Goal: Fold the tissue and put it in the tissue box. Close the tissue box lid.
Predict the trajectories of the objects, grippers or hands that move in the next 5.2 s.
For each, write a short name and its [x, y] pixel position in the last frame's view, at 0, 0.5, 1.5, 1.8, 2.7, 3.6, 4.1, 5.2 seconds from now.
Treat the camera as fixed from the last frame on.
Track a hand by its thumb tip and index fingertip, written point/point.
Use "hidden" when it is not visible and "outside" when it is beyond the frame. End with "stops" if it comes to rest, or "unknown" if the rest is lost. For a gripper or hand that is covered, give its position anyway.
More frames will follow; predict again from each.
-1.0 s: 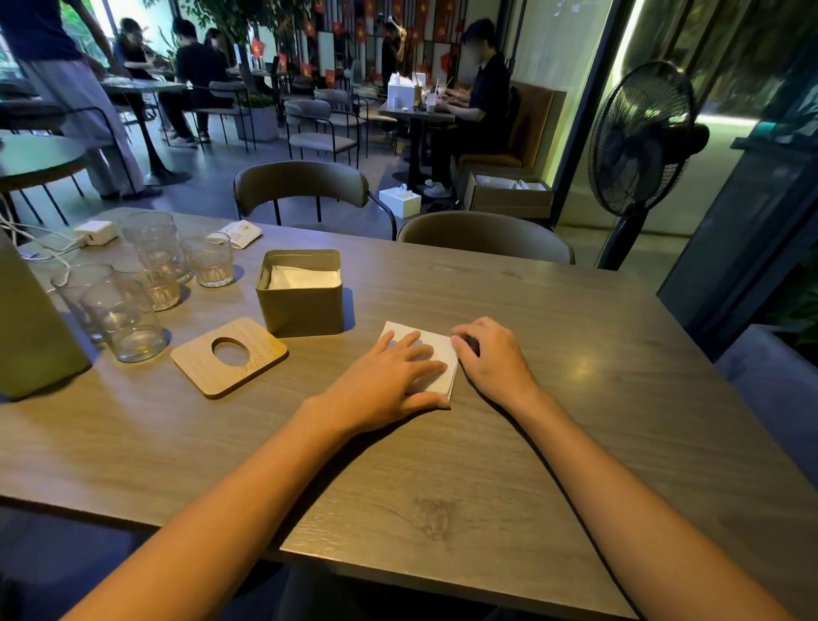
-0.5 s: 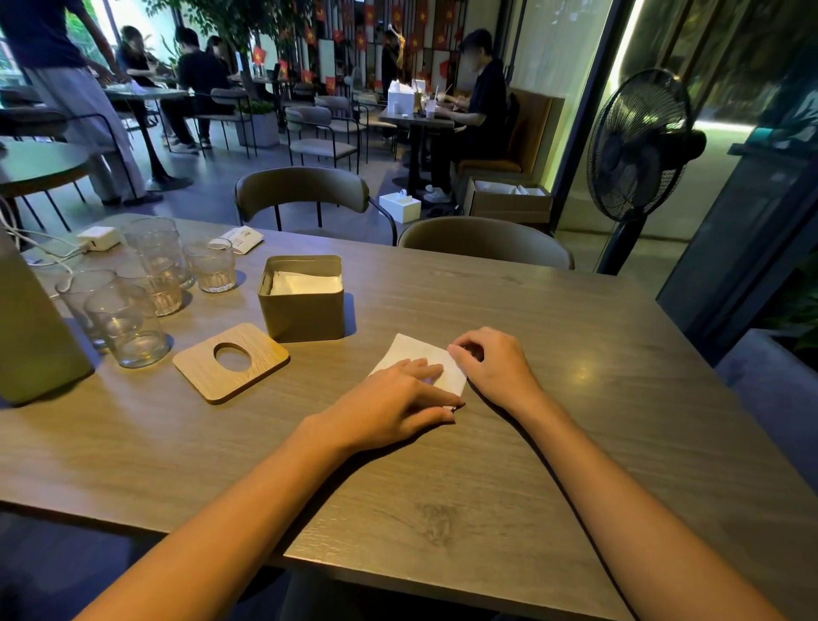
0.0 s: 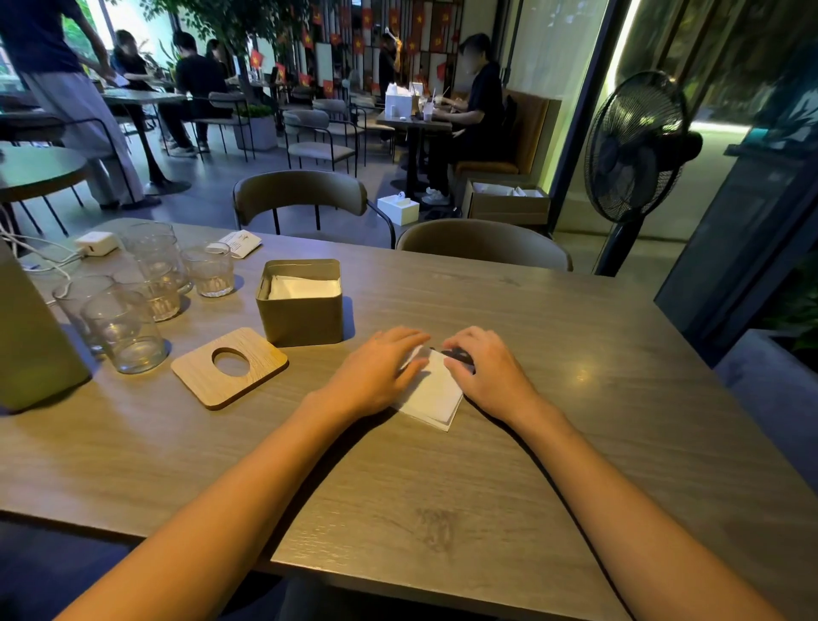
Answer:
white paper tissue: [427, 387] [428, 388] [410, 390] [358, 297] [313, 287] [311, 293] [311, 293] hidden
wooden lid with oval hole: [230, 366] [230, 366] [230, 366] [230, 366] [230, 366] [230, 366] [230, 366] [210, 306]
left hand: [429, 364]/[434, 339] [426, 384]/[412, 339] [427, 369]/[420, 354] [341, 266]/[328, 242] [290, 291]/[293, 266] [272, 299]/[269, 292] [295, 269]/[286, 253] [226, 335]/[199, 294]
right hand: [447, 358]/[442, 349] [458, 379]/[458, 362] [445, 351]/[444, 348] [394, 286]/[390, 290] [342, 289]/[334, 261] [346, 306]/[343, 300] [328, 276]/[334, 276] [245, 294]/[251, 285]

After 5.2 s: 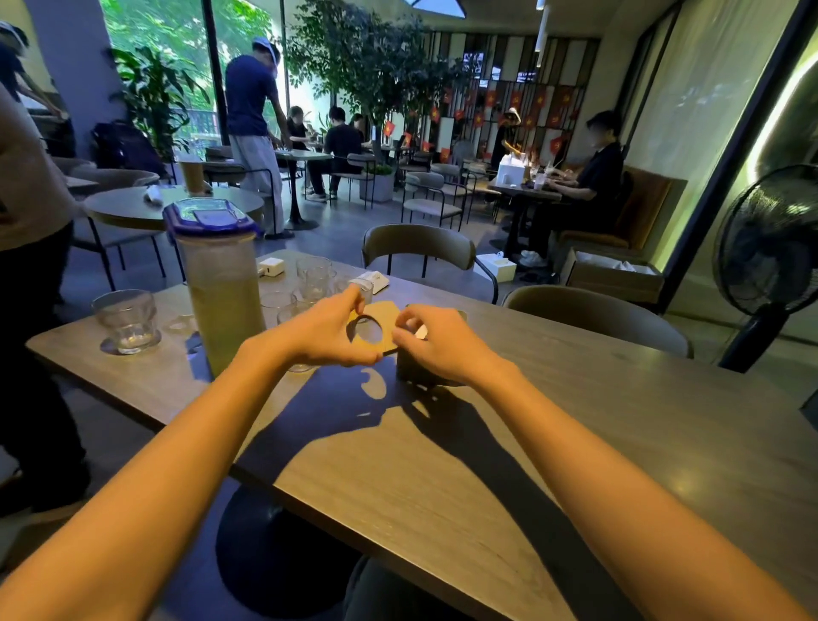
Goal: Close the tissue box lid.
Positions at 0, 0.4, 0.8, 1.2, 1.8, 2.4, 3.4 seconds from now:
wooden lid with oval hole: [371, 330] [431, 310] [439, 320] [432, 322] [435, 319] [437, 321] [440, 323]
left hand: [378, 356]/[365, 320] [432, 333]/[430, 298] [431, 338]/[440, 301] [421, 339]/[416, 290] [421, 336]/[425, 293] [421, 338]/[425, 301] [437, 333]/[426, 301]
right hand: [398, 326]/[400, 320] [458, 306]/[463, 295] [463, 318]/[453, 311] [448, 322]/[450, 317] [441, 343]/[454, 303] [446, 343]/[459, 312] [450, 332]/[460, 313]

